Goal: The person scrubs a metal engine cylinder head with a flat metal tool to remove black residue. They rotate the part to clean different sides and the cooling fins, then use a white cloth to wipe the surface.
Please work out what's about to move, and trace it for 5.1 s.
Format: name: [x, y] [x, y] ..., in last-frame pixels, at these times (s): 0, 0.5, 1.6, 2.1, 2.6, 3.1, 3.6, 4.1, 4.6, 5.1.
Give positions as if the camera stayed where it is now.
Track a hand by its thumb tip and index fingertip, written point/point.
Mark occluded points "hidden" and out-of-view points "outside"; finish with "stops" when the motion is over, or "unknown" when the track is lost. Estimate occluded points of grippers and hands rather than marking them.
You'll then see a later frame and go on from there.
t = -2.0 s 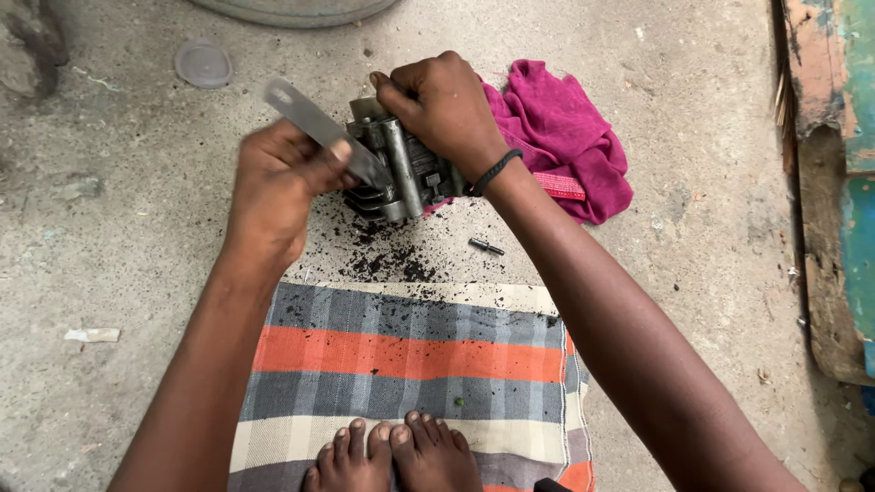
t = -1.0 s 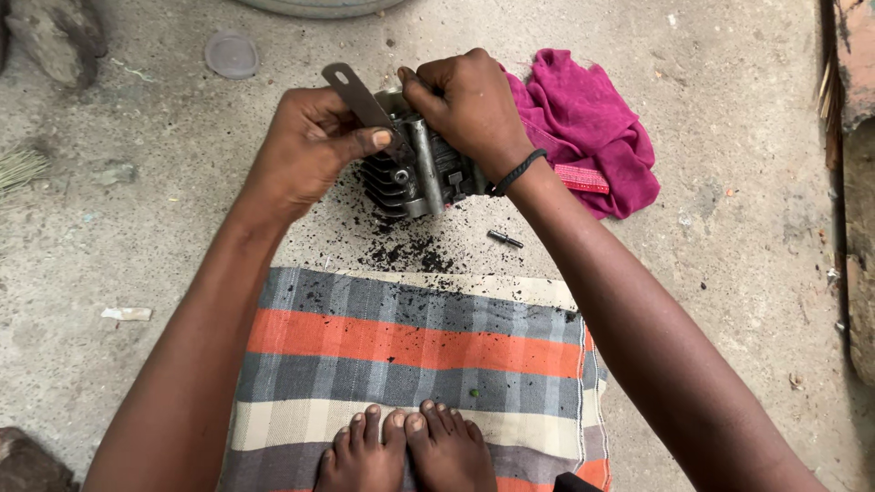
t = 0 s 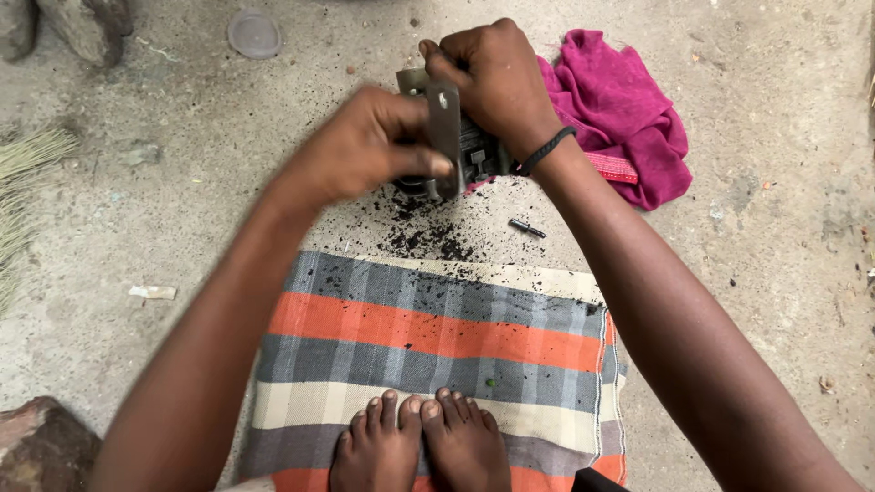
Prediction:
finned metal engine cylinder: [462, 137] [440, 130] [443, 130] [444, 131] [442, 129] [440, 131] stops
flat serrated metal blade: [446, 137] [307, 102] [366, 162] [343, 147] [360, 159] [361, 159] [342, 153] [367, 158] [325, 114] [381, 107]
left hand: [439, 153]/[443, 141] [346, 122]/[338, 117] [389, 153]/[388, 154] [374, 144]/[369, 147] [385, 150]/[381, 147] [391, 155]/[389, 150] [379, 152]/[372, 149] [395, 165]/[388, 167] [363, 118]/[355, 125] [389, 121]/[392, 113]

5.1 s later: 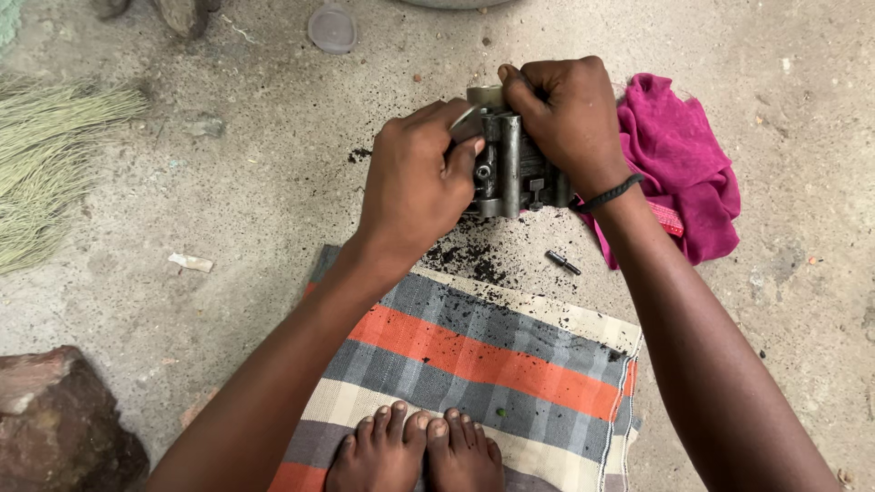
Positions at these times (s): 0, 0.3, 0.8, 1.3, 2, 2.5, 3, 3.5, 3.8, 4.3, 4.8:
finned metal engine cylinder: [509, 160] [510, 158] [509, 159] [508, 160] [507, 162] [488, 154] [490, 156] [491, 155] [486, 152] [484, 155] [477, 155]
flat serrated metal blade: [468, 126] [467, 112] [474, 105] [455, 107] [488, 130] [440, 195] [429, 198] [425, 198] [426, 192] [386, 198] [379, 189]
left hand: [472, 141]/[478, 133] [480, 126]/[487, 117] [484, 124]/[491, 113] [478, 104]/[489, 99] [483, 156]/[490, 146] [453, 191]/[451, 183] [462, 220]/[451, 221] [450, 195]/[441, 193] [450, 193]/[438, 203] [421, 201]/[418, 206] [406, 181]/[403, 200]
right hand: [505, 69]/[521, 104] [505, 67]/[525, 104] [503, 69]/[525, 107] [507, 72]/[520, 108] [499, 78]/[514, 112] [484, 69]/[498, 103] [489, 69]/[501, 104] [491, 68]/[507, 104] [494, 62]/[508, 98] [497, 68]/[513, 105] [493, 72]/[508, 107]

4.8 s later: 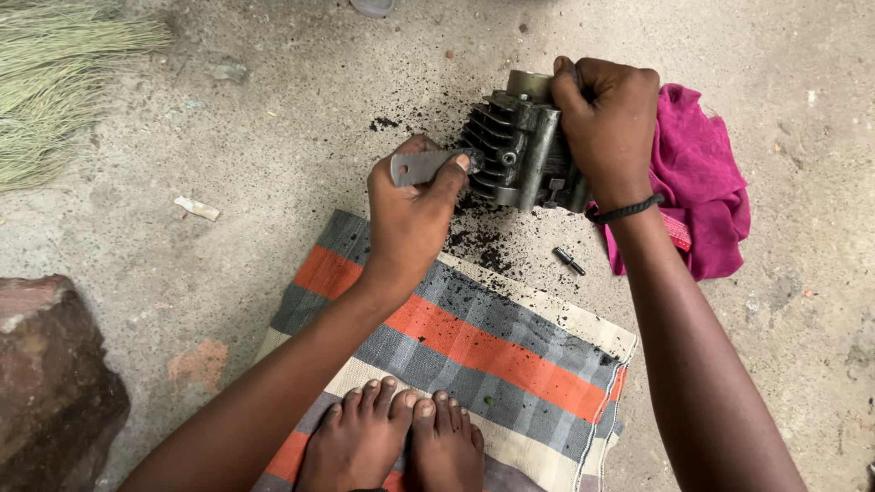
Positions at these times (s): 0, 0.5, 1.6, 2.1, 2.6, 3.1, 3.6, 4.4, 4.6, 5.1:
flat serrated metal blade: [435, 165] [427, 158] [412, 172] [412, 155] [403, 141] [459, 182] [432, 158] [435, 164] [440, 159] [455, 143]
left hand: [463, 161]/[456, 180] [455, 162]/[456, 168] [433, 173]/[441, 178] [424, 187]/[432, 184] [407, 149]/[411, 153] [414, 194]/[438, 177] [399, 188]/[432, 168] [399, 181]/[415, 170] [419, 182]/[433, 167] [424, 161]/[434, 158]

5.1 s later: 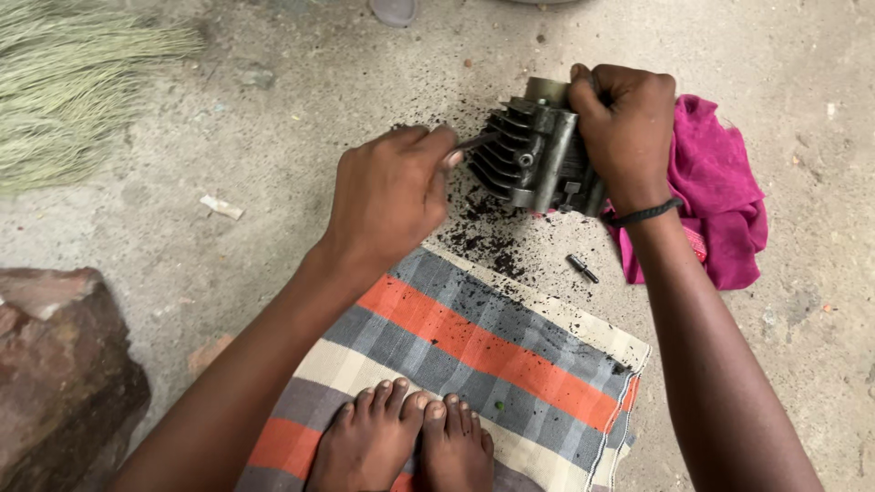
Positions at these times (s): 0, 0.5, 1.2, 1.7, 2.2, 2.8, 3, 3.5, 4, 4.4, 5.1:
finned metal engine cylinder: [540, 150] [536, 143] [537, 144] [539, 150] [538, 148] [547, 147] [543, 148] [554, 136] [552, 139] [571, 135] [580, 145]
flat serrated metal blade: [468, 145] [456, 155] [443, 166] [445, 168] [451, 168] [459, 169] hidden hidden hidden hidden [517, 195]
left hand: [437, 162]/[447, 159] [448, 186]/[460, 176] [433, 178]/[435, 180] [406, 190]/[427, 180] [420, 177]/[441, 172] [440, 179]/[445, 178] [427, 186]/[445, 184] [439, 225]/[449, 211] [444, 199]/[451, 197] [432, 185]/[450, 180] [489, 205]/[490, 207]
right hand: [581, 68]/[587, 105] [578, 63]/[583, 105] [579, 63]/[587, 101] [578, 64]/[589, 108] [575, 65]/[586, 109] [579, 63]/[585, 105] [580, 64]/[588, 109] [590, 50]/[604, 96] [593, 59]/[607, 102] [631, 59]/[648, 101] [620, 60]/[646, 106]

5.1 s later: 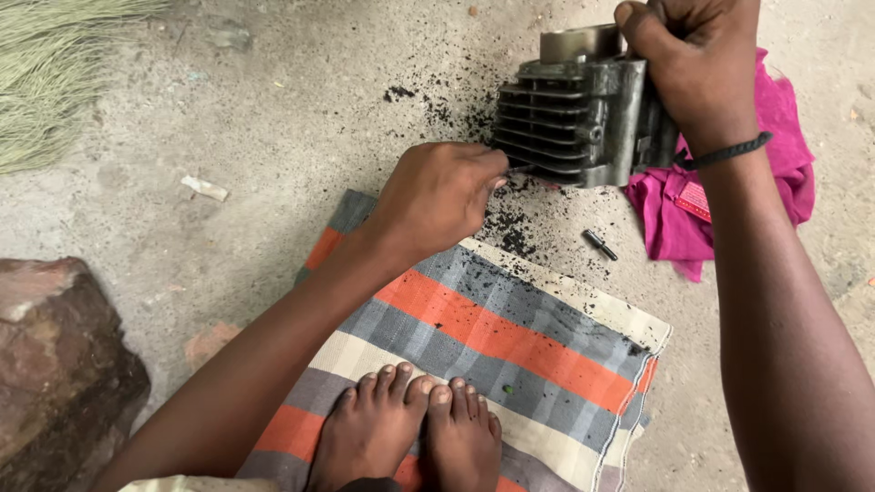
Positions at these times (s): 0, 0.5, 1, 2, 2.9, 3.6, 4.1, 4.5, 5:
finned metal engine cylinder: [582, 112] [576, 118] [568, 109] [613, 101] [615, 100] [611, 104] [604, 105] [612, 102] [624, 93]
flat serrated metal blade: [511, 169] [480, 153] [447, 135] hidden hidden hidden hidden [528, 127] hidden
left hand: [482, 182]/[483, 184] [482, 188]/[493, 191] [429, 150]/[434, 150] [438, 152]/[455, 128] [482, 135]/[519, 118] [491, 164]/[523, 143] [449, 136]/[464, 120] [466, 155]/[506, 129] [484, 155]/[531, 135]
right hand: [628, 10]/[658, 63] [626, 13]/[635, 65] outside/[633, 58] outside/[692, 62] outside/[690, 52] outside/[689, 59] [716, 3]/[684, 67] outside/[694, 63] outside/[712, 38]

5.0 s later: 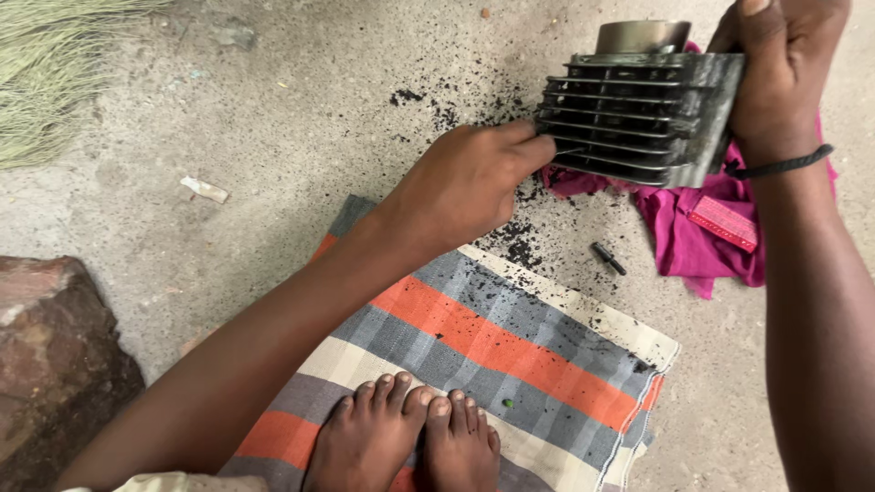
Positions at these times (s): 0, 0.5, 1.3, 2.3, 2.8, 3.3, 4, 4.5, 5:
finned metal engine cylinder: [640, 109] [642, 108] [629, 84] [636, 113] [636, 109] [641, 122] [640, 109] [638, 109] [633, 107]
flat serrated metal blade: hidden hidden [503, 130] [532, 164] hidden hidden hidden hidden hidden
left hand: [496, 167]/[543, 149] [510, 165]/[521, 150] [445, 169]/[469, 144] [514, 175]/[496, 177] [547, 197]/[557, 191] [548, 203]/[567, 182] [535, 189]/[558, 180] [531, 192]/[548, 176] [538, 158]/[552, 153]
right hand: outside/[732, 57] outside/[724, 64] [678, 8]/[678, 51] [652, 20]/[655, 57] [660, 25]/[663, 57] [660, 38]/[668, 75] [669, 22]/[667, 60] [655, 17]/[655, 50] [653, 11]/[649, 42]

